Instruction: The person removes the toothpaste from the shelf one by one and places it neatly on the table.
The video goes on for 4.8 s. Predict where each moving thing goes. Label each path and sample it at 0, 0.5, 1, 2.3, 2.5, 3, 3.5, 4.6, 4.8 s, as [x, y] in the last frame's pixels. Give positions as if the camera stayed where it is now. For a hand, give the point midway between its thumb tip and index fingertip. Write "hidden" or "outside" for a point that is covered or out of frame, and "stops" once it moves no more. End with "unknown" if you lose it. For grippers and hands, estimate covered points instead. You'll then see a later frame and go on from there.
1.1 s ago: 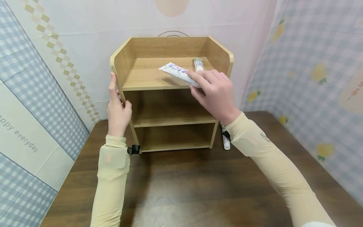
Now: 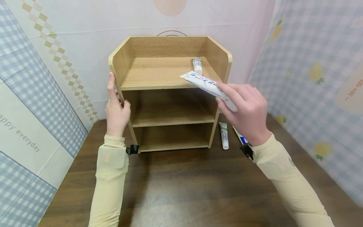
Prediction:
white toothpaste tube with blue lettering: [205, 85] [213, 94] [221, 97] [238, 114] [242, 117] [256, 115] [260, 116] [261, 124] [262, 127]
right hand: [219, 91] [228, 100] [237, 103] [253, 121] [256, 123] [268, 120] [270, 121] [269, 127] [269, 129]

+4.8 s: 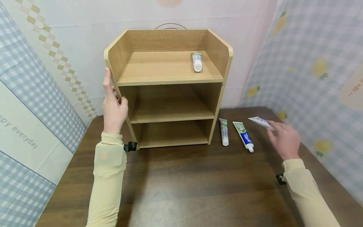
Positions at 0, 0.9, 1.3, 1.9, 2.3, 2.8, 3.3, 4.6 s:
white toothpaste tube with blue lettering: [263, 124] [263, 132] [263, 134] [260, 134] [257, 136] stops
right hand: [270, 125] [270, 133] [270, 134] [266, 137] [262, 141] [262, 143] [261, 144] [258, 125]

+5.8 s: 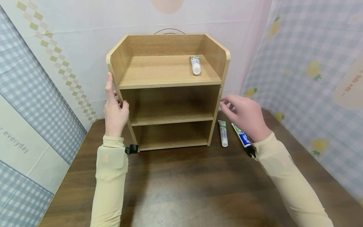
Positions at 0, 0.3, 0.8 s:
right hand: [223, 103] [211, 94] [202, 75]

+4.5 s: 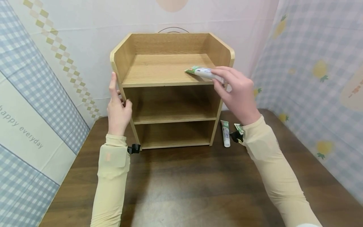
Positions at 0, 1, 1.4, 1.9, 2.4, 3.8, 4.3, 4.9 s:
white toothpaste tube with green end: [205, 74] [266, 86] [268, 95] [269, 107] [264, 120] [256, 130] [266, 131] [276, 133]
right hand: [214, 75] [289, 84] [290, 96] [287, 112] [277, 124] [264, 134] [276, 133] [286, 135]

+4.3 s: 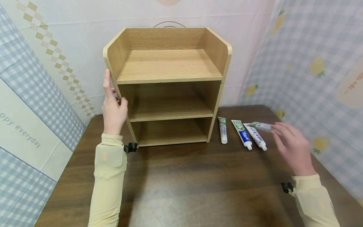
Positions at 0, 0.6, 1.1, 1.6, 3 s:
white toothpaste tube with green end: [263, 127] [272, 128] [277, 129] [278, 133] [272, 136]
right hand: [272, 129] [281, 130] [285, 130] [286, 133] [279, 143]

